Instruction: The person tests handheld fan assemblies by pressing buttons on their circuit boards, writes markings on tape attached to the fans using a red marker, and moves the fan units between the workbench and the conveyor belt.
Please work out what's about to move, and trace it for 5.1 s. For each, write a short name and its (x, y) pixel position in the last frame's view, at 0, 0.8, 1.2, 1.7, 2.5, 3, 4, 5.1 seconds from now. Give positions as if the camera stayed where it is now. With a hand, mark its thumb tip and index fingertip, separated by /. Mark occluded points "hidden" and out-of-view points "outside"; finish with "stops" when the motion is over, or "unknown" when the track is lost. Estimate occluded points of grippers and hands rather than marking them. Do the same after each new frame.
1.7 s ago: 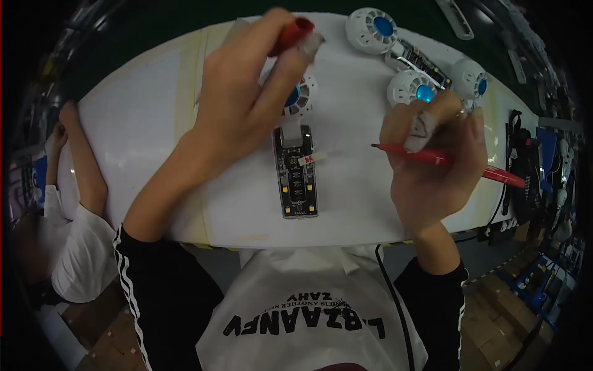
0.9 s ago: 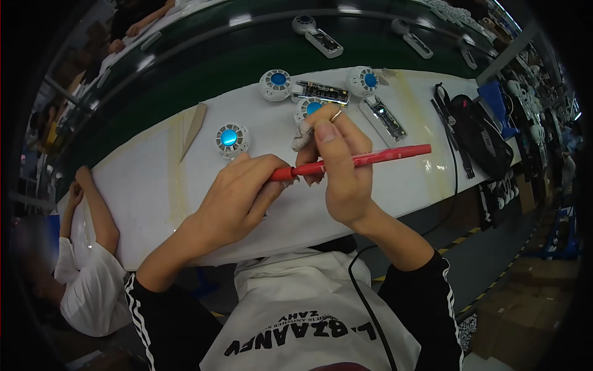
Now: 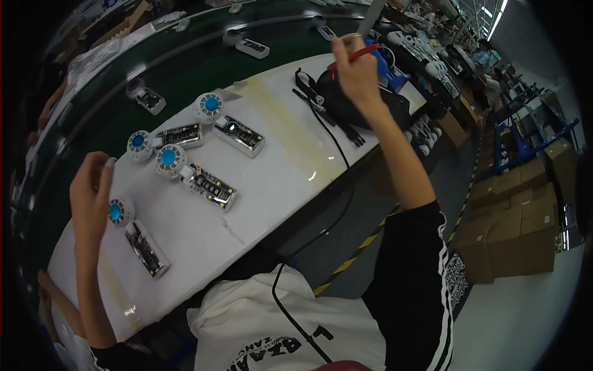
white handheld fan with blue center: (146, 96) (146, 96) (116, 95) (116, 100) (117, 107) (81, 127) (84, 137) (92, 138)
white handheld fan with blue center: (246, 45) (246, 45) (207, 51) (212, 55) (221, 60) (121, 61) (116, 99) (122, 98)
left hand: (111, 163)/(108, 160) (107, 122)/(105, 139) (124, 120)/(118, 130) (97, 136)/(100, 134) (99, 136)/(106, 131) (105, 144)/(107, 135) (106, 155)/(108, 142) (107, 156)/(110, 141)
right hand: (335, 42)/(342, 46) (384, 36)/(398, 33) (216, 61)/(239, 54) (222, 100)/(224, 101) (219, 58)/(214, 66) (164, 63)/(158, 66) (143, 107)/(141, 108) (145, 106)/(143, 107)

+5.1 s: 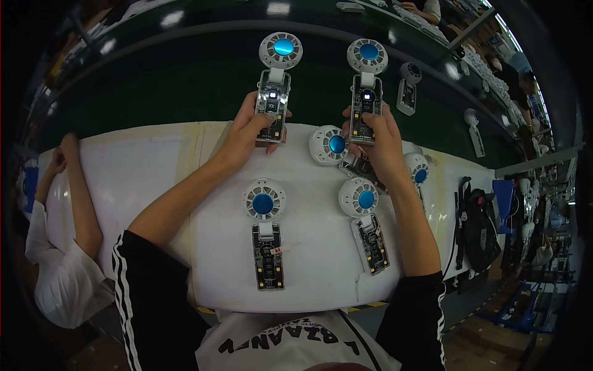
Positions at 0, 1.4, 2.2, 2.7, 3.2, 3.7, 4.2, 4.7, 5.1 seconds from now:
white handheld fan with blue center: (275, 89) (273, 87) (195, 85) (173, 93) stops
white handheld fan with blue center: (366, 91) (385, 87) (413, 90) (320, 100) stops
white handheld fan with blue center: (409, 88) (409, 88) (409, 88) (409, 88) (283, 65) (246, 109) (267, 120) (303, 129) (253, 118)
white handheld fan with blue center: (474, 133) (474, 133) (474, 133) (474, 133) (422, 120) (447, 287) (422, 168) (452, 166) (399, 146)
left hand: (267, 117)/(276, 96) (269, 123)/(275, 94) (236, 51)/(210, 47) (273, 68)/(256, 49) (295, 77)/(278, 75) (232, 106)/(252, 110) (234, 130)/(249, 119) (236, 137)/(251, 122) (240, 144)/(253, 121)
right hand: (367, 114)/(357, 108) (373, 119)/(371, 93) (387, 69)/(406, 65) (421, 89)/(442, 83) (404, 117)/(417, 122) (416, 152)/(396, 134) (403, 174)/(398, 143) (457, 176)/(452, 141) (415, 171)/(407, 144)

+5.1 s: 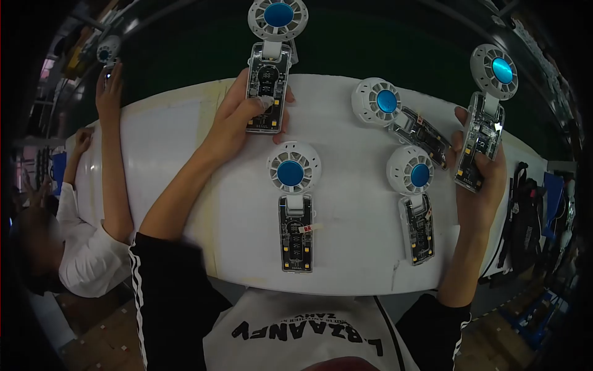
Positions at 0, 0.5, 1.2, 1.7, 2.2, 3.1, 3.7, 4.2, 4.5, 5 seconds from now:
white handheld fan with tape label: (296, 209) (296, 209) (296, 209) (296, 209) (296, 209) (296, 209) (296, 209) (297, 214) (306, 213) (328, 203)
white handheld fan with tape label: (416, 204) (416, 204) (416, 204) (416, 204) (416, 204) (416, 204) (416, 204) (415, 199) (383, 158) (374, 182)
white handheld fan with tape label: (401, 121) (401, 121) (401, 121) (401, 121) (401, 121) (401, 121) (401, 121) (401, 121) (403, 114) (393, 133)
white handheld fan with blue center: (271, 67) (282, 71) (335, 70) (262, 60) (246, 60) (136, 5) (123, 85) (133, 176) stops
white handheld fan with blue center: (485, 119) (482, 125) (524, 159) (485, 120) (503, 135) (474, 19) (404, 36) stops
left hand: (262, 101)/(279, 74) (265, 105)/(281, 71) (267, 105)/(282, 73) (262, 106)/(278, 68) (260, 116)/(278, 67) outside (247, 3)/outside (311, 180)/(295, 139) (324, 170)/(315, 148) (330, 153)/(296, 108)
right hand: (484, 152)/(473, 114) (473, 155)/(467, 112) (470, 156)/(461, 115) (471, 159)/(468, 114) (466, 170)/(468, 115) outside (431, 101)/(449, 65) (405, 245)/(460, 219) (406, 200)/(464, 167) (375, 239)/(436, 181)

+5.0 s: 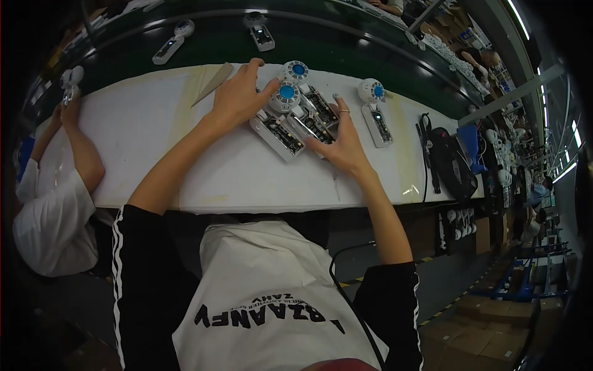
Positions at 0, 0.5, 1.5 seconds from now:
white handheld fan with tape label: (271, 129) (272, 137) (334, 106)
white handheld fan with tape label: (301, 116) (299, 120) (408, 108)
white handheld fan with tape label: (309, 91) (308, 94) (404, 84)
left hand: (273, 80)/(255, 65) (269, 101)/(263, 91) (333, 54)/(322, 42)
right hand: (308, 140)/(339, 100) (302, 144)/(337, 106) (426, 139)/(447, 109)

